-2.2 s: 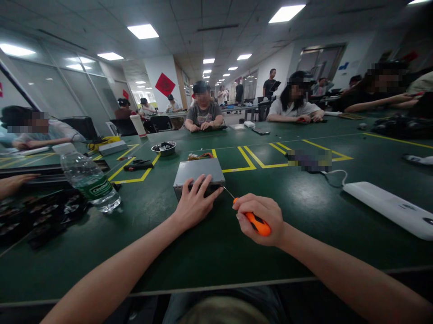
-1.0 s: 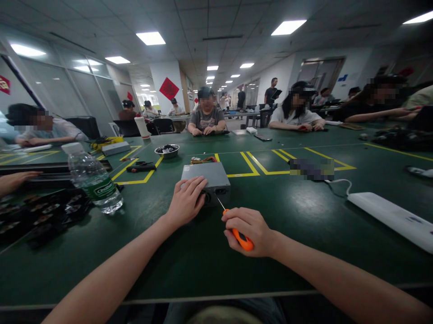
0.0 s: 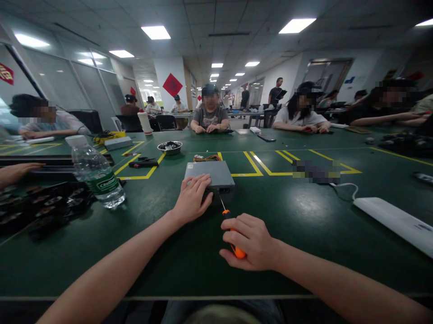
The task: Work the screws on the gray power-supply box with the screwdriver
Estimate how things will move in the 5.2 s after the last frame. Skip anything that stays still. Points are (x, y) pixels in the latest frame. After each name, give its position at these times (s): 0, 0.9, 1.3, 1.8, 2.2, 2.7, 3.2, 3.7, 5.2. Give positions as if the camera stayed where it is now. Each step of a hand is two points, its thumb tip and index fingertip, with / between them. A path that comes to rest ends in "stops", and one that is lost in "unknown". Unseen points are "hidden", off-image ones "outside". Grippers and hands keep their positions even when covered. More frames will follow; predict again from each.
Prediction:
orange and black screwdriver: (232, 236) (235, 233) (236, 232) (241, 226) (236, 226) (235, 225) (234, 227) (255, 235) (249, 229)
right hand: (224, 249)/(226, 242) (231, 238)/(229, 234) (234, 237)/(232, 234) (241, 228)/(235, 225) (232, 232)/(230, 218) (232, 228)/(234, 213) (227, 234)/(230, 216) (252, 237)/(248, 222) (248, 234)/(246, 228)

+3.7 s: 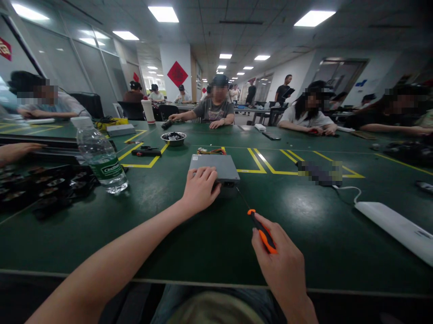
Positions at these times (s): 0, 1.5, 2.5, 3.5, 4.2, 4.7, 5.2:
orange and black screwdriver: (260, 229) (255, 223) (246, 225) (239, 229) (235, 223) (233, 219) (244, 216)
right hand: (258, 230)/(254, 216) (253, 227)/(252, 221) (246, 231)/(238, 228) (239, 234)/(230, 229) (236, 227)/(225, 224) (236, 229)/(227, 228) (238, 215)/(240, 215)

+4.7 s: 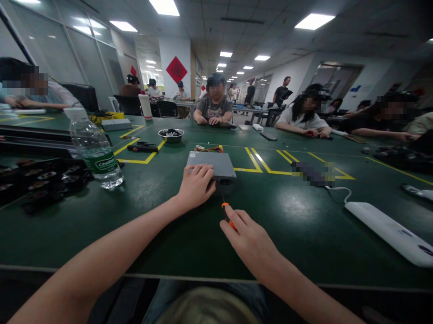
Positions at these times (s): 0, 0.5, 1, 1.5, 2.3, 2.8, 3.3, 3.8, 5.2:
orange and black screwdriver: (229, 216) (240, 213) (246, 208) (244, 212) (237, 218) stops
right hand: (232, 226)/(223, 225) (234, 213)/(236, 212) (241, 211)/(243, 205) (239, 216)/(238, 207) (234, 224)/(233, 222) (235, 225)/(232, 222) (236, 223)/(232, 222) (235, 225)/(231, 221) (235, 224)/(231, 217)

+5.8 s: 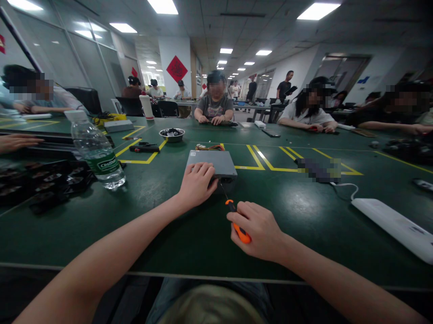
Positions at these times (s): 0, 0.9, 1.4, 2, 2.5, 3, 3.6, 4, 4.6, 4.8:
orange and black screwdriver: (235, 218) (242, 214) (243, 212) (242, 213) (240, 214) (243, 212) (243, 214) (243, 213) (257, 213) (255, 214)
right hand: (234, 225)/(230, 220) (236, 219)/(233, 209) (237, 218)/(234, 208) (237, 219)/(233, 208) (234, 220)/(231, 209) (238, 218)/(234, 207) (239, 217)/(235, 211) (237, 217)/(233, 209) (251, 213)/(249, 212) (248, 213)/(248, 213)

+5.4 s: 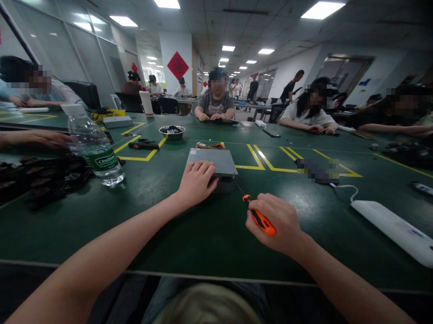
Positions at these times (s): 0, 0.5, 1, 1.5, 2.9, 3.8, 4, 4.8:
right hand: (251, 213)/(249, 213) (247, 215)/(245, 209) (244, 217)/(243, 209) (248, 218)/(246, 210) (249, 221)/(245, 215) (250, 213)/(246, 203) (246, 222)/(242, 218) (244, 224)/(243, 219)

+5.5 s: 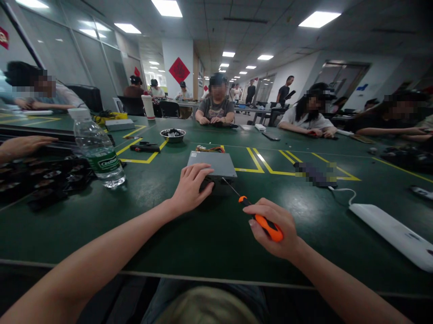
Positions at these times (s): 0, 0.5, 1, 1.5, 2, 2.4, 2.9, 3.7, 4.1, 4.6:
orange and black screwdriver: (256, 215) (260, 207) (262, 206) (262, 206) (268, 206) (266, 205) (262, 209) (254, 224) (262, 225) (255, 226)
left hand: (210, 183)/(213, 173) (215, 188)/(213, 180) (217, 188)/(215, 184) (216, 187)/(214, 186) (215, 186)/(215, 184) (213, 186)/(217, 183) (211, 188)/(215, 185) (213, 189)/(219, 182) (217, 194)/(220, 191) (218, 195)/(222, 193)
right hand: (252, 223)/(244, 213) (261, 210)/(252, 206) (263, 207)/(254, 204) (263, 209)/(254, 204) (271, 206)/(260, 204) (268, 207)/(258, 204) (262, 211)/(253, 208) (252, 229)/(242, 222) (256, 229)/(252, 224) (250, 229)/(247, 223)

